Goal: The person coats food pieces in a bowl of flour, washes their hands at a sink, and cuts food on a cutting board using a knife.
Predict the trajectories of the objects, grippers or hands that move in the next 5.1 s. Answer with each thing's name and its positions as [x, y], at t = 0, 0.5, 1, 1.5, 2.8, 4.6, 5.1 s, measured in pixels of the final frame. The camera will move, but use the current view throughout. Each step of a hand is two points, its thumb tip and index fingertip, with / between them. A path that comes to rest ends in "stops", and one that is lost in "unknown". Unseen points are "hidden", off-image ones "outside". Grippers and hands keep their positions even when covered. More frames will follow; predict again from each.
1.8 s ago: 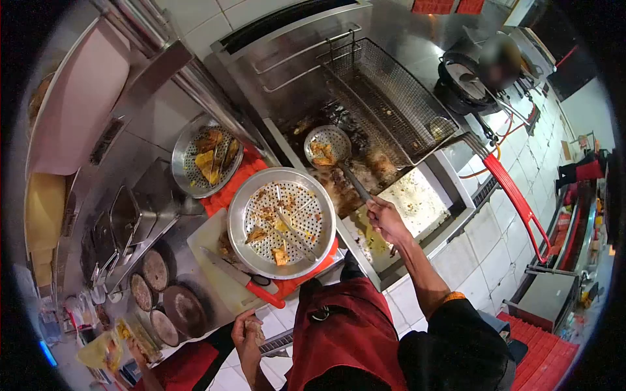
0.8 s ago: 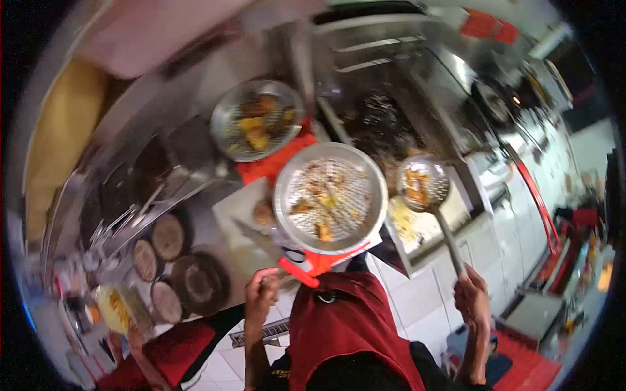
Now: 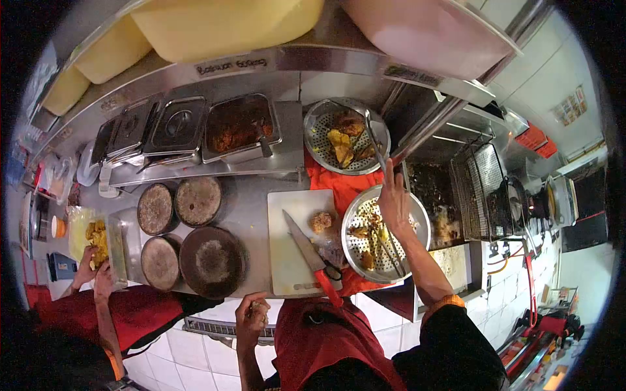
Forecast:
long-handled metal skimmer: [366, 119] [387, 156] [447, 195] [410, 202] [431, 228] hidden hidden
pale round meatball: [259, 313] [289, 308] [351, 315] [353, 336] [364, 324] hidden hidden
left hand: [265, 307]/[265, 296] [293, 302]/[294, 295] [354, 310]/[356, 307] [354, 330]/[354, 324] [367, 314]/[365, 311] unknown
right hand: [390, 189]/[391, 160] [428, 253]/[435, 223] [445, 265]/[461, 244] [423, 224]/[423, 220] [454, 279]/[447, 274] unknown

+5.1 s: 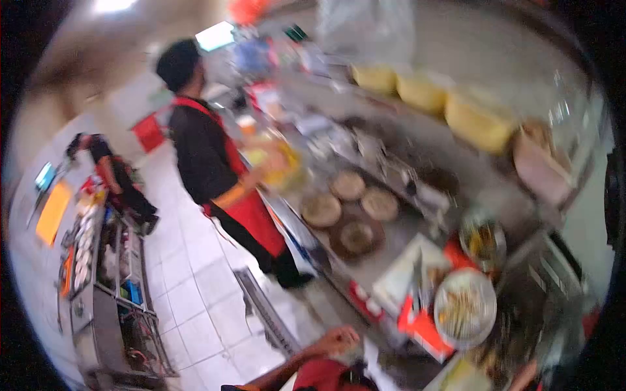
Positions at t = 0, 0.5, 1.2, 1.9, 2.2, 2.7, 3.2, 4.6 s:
white rectangular food slice: hidden hidden hidden hidden hidden [360, 288] [362, 291] [500, 318]
left hand: [352, 342]/[354, 339] [262, 372]/[262, 374] [272, 390]/outside [281, 367]/[282, 371] outside outside [264, 383]/[265, 385] [321, 332]/[319, 335]
right hand: [529, 362]/[537, 357] [400, 363]/[401, 357] [379, 344]/[385, 340] [496, 344]/[500, 340] [460, 367]/[464, 364] [359, 291]/[356, 284] [366, 288]/[368, 284] [497, 332]/[500, 331]

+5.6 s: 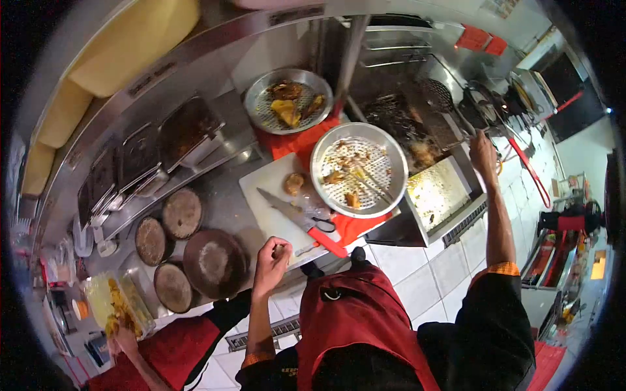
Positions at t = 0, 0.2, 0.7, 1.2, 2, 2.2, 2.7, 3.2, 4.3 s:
long-handled metal skimmer: [443, 101] [476, 85] [444, 130] [444, 147] [429, 143] [424, 142] [423, 144] [424, 127] [412, 143]
pale round meatball: [280, 251] [291, 252] [340, 273] [354, 282] [361, 292] [360, 293] [359, 299] [360, 292] [362, 295]
left hand: [289, 248]/[288, 249] [302, 247]/[301, 247] [334, 259]/[335, 262] [348, 267]/[348, 270] [353, 281]/[355, 281] stops
right hand: [473, 140]/[478, 131] [495, 169]/[503, 153] [466, 188]/[469, 171] [463, 162]/[463, 157] [455, 158]/[454, 164] [448, 160]/[445, 163] [443, 161]/[448, 169] [438, 163]/[438, 151] [439, 160]/[438, 161]

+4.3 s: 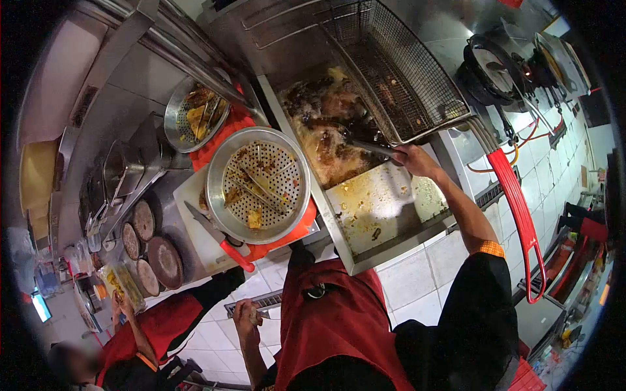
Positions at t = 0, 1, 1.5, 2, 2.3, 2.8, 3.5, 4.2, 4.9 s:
long-handled metal skimmer: [342, 137] [350, 134] [375, 137] [361, 150] [357, 151] [357, 145] [320, 164] [257, 119] [147, 166]
pale round meatball: [254, 315] [254, 312] [253, 311] [255, 315] [256, 314] [256, 310] [213, 276] [194, 247] [190, 244]
crumpled clear plastic bag: hidden hidden hidden hidden hidden hidden [216, 219] [216, 219] [209, 206]
left hand: [247, 303]/[251, 303] [247, 303]/[251, 303] [248, 303]/[251, 304] [248, 306]/[252, 304] [250, 305]/[253, 304] [248, 302]/[252, 301] [204, 274]/[210, 261] [197, 251]/[193, 239] [194, 248]/[188, 238]
right hand: [395, 156]/[396, 156] [401, 151]/[402, 159] [417, 156]/[416, 150] [409, 155]/[410, 161] [413, 157]/[421, 166] [413, 171]/[411, 178] [400, 249]/[404, 233] [403, 168]/[412, 140] [189, 214]/[181, 200]

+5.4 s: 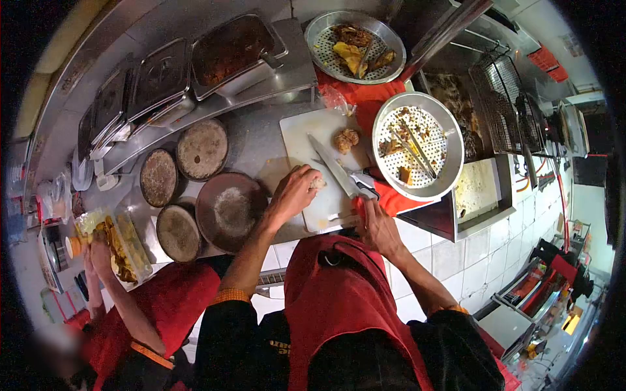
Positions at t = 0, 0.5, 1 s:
red-handled kitchen knife: [344, 181] [356, 215] [347, 212]
right hand: [362, 222]/[366, 198] [385, 249]/[387, 240] [371, 239]/[374, 228]

